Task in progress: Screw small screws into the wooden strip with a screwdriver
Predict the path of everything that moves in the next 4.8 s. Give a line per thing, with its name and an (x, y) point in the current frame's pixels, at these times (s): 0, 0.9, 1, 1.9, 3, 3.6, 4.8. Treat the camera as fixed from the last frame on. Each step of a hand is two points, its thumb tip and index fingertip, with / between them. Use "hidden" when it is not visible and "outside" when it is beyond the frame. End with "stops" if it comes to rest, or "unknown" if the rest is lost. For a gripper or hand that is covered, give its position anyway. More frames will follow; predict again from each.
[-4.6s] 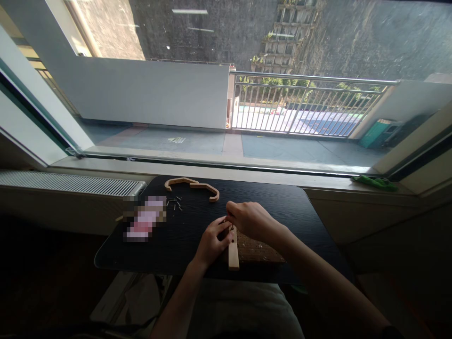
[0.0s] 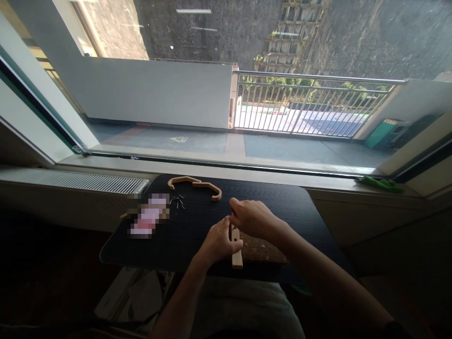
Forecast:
left hand: (240, 241)/(237, 226) (239, 241)/(238, 223) (236, 236)/(238, 222) (228, 231)/(236, 222) stops

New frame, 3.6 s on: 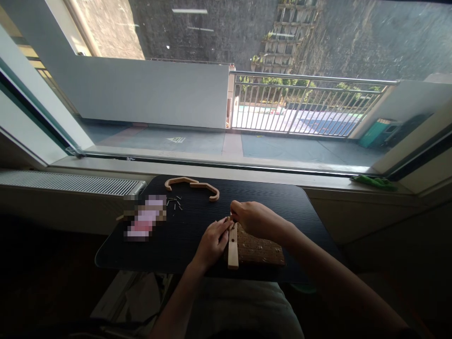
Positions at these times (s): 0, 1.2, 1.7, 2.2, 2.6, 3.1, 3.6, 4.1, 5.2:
right hand: (233, 215)/(235, 216) (227, 213)/(234, 215) (238, 220)/(236, 222) (236, 223)/(238, 223) (232, 222)/(237, 222) (232, 219)/(237, 217) (232, 220)/(230, 213) (231, 217)/(232, 216) (223, 215)/(236, 216)

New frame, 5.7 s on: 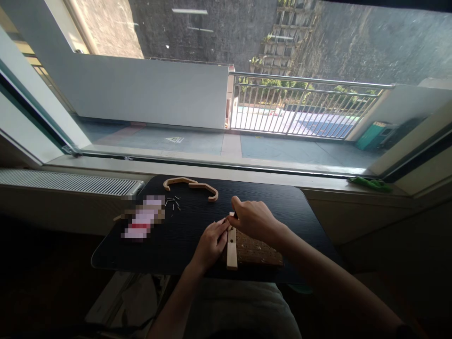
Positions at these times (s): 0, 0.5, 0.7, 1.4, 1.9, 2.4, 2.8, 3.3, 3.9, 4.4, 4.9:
small black-handled screwdriver: (234, 211) (233, 212) (236, 211) (257, 229) (256, 228) (254, 226) (255, 228) (254, 229) (255, 230) (251, 220) (242, 214)
left hand: (225, 233)/(234, 222) (224, 233)/(232, 221) (223, 233)/(228, 219) (238, 269)/(239, 250) (233, 266)/(239, 253) (238, 265)/(243, 252) (230, 268)/(242, 253) (229, 268)/(241, 252) (235, 265)/(240, 251) (216, 234)/(222, 224) (221, 232)/(227, 223)
right hand: (230, 216)/(235, 211) (232, 217)/(226, 209) (236, 215)/(230, 206) (257, 218)/(257, 212) (254, 219)/(253, 213) (251, 221)/(250, 213) (251, 222)/(250, 214) (250, 222)/(249, 214) (250, 224)/(249, 215) (248, 217)/(245, 205) (240, 213)/(238, 203)

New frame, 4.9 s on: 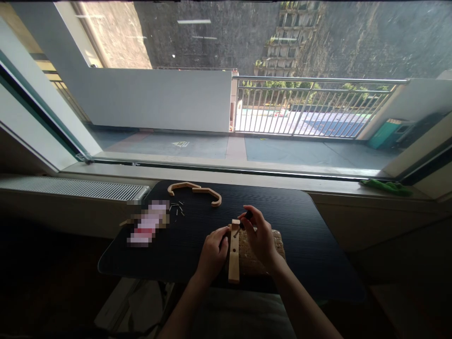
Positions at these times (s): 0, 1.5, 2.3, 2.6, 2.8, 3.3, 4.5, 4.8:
small black-handled screwdriver: (244, 220) (238, 221) (238, 223) (237, 223) (237, 223) (236, 224) stops
right hand: (242, 219)/(241, 209) (241, 223)/(233, 213) (242, 224)/(235, 214) (240, 225)/(232, 214) (240, 225)/(235, 215) (239, 228)/(232, 210) (237, 228)/(228, 221) (237, 229)/(229, 220)

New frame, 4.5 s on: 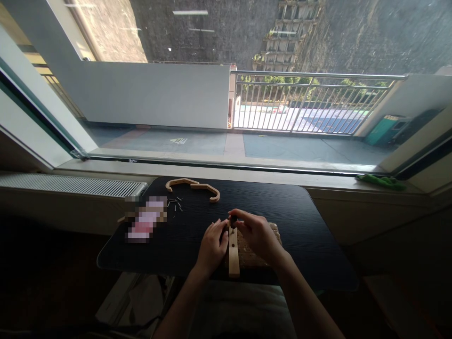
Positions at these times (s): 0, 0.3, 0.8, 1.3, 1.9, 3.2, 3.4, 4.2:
right hand: (235, 222)/(226, 215) (235, 223)/(227, 215) (237, 222)/(234, 213) (238, 222)/(227, 210) (237, 222)/(223, 213) (238, 221)/(228, 207) (237, 222)/(229, 208) (241, 222)/(232, 207)

